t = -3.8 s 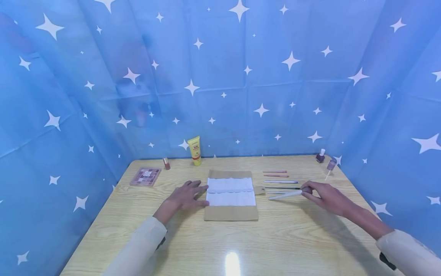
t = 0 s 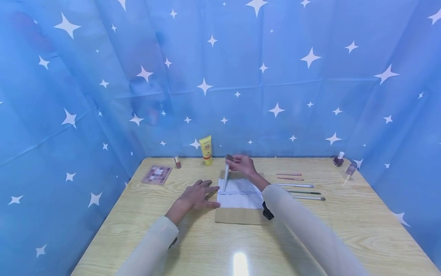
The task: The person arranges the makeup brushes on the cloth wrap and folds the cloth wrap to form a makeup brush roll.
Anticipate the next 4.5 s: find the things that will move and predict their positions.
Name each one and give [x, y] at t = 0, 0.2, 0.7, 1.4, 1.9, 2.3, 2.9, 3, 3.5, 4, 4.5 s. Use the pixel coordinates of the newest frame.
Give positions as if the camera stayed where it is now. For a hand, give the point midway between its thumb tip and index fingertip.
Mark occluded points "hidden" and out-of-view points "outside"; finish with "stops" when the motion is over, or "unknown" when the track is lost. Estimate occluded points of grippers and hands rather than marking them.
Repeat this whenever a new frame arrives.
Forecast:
large white powder brush: [227, 172] [226, 174] [224, 180] [224, 191] [224, 195] stops
right hand: [234, 162] [232, 163] [231, 166] [230, 179] [230, 185] [231, 185] [243, 183] [247, 183] [270, 184] [294, 185] [320, 188]

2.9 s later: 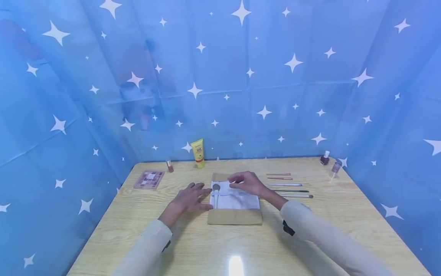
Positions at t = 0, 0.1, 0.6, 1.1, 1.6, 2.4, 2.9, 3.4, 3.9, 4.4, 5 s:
slim white brush with brown bristles: [292, 196] [292, 196] [292, 196] [292, 196] [292, 196] [292, 196] [296, 193] [294, 188] [286, 184] [266, 180] [243, 176]
right hand: [235, 183] [238, 184] [260, 183] [283, 183] [307, 185] [314, 197] [317, 192] [314, 177] [294, 165] [271, 165] [249, 159]

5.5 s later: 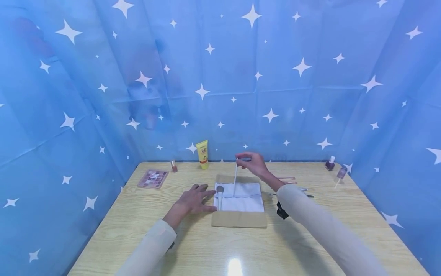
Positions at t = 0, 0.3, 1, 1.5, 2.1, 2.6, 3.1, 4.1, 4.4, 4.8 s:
slim white brush with brown bristles: [236, 177] [231, 177] [229, 185] [228, 194] [228, 199] stops
right hand: [242, 159] [237, 160] [234, 171] [233, 181] [233, 188] [234, 190] [238, 190] [277, 185] [291, 183] [311, 187]

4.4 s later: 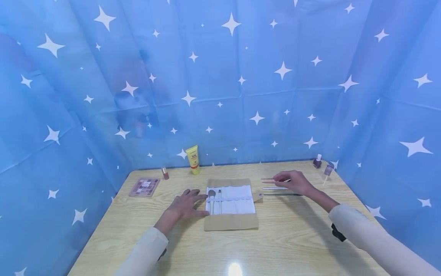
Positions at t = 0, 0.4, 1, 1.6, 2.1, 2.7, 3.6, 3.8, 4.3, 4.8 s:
thin dark green brush: [282, 194] [282, 194] [283, 194] [284, 188] [281, 183] [261, 178] [233, 178] [230, 179] [227, 181] [228, 193]
right hand: [280, 182] [299, 185] [304, 195] [304, 181] [291, 164] [266, 162] [238, 161] [236, 161] [231, 166] [232, 175]

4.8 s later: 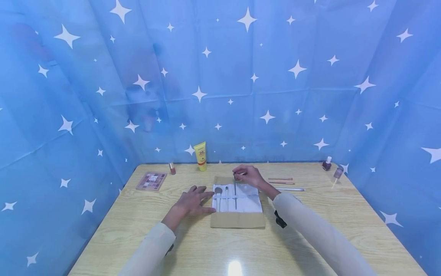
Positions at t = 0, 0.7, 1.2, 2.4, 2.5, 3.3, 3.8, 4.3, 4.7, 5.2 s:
thin dark green brush: [235, 191] [235, 198] stops
right hand: [240, 174] [240, 186] [240, 190] [274, 184] [281, 182] [304, 187] [306, 191] [308, 184] [303, 177] [292, 164]

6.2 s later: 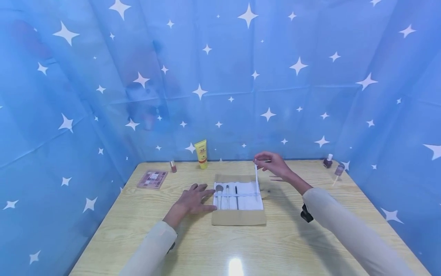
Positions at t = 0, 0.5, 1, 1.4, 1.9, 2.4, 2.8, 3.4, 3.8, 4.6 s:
slim pale lavender brush: [256, 177] [246, 177] [243, 178] [243, 182] [244, 188] [245, 193] [245, 196] stops
right hand: [261, 160] [251, 162] [248, 164] [248, 168] [248, 173] [249, 179] [248, 184] [248, 193] [249, 196] [252, 191]

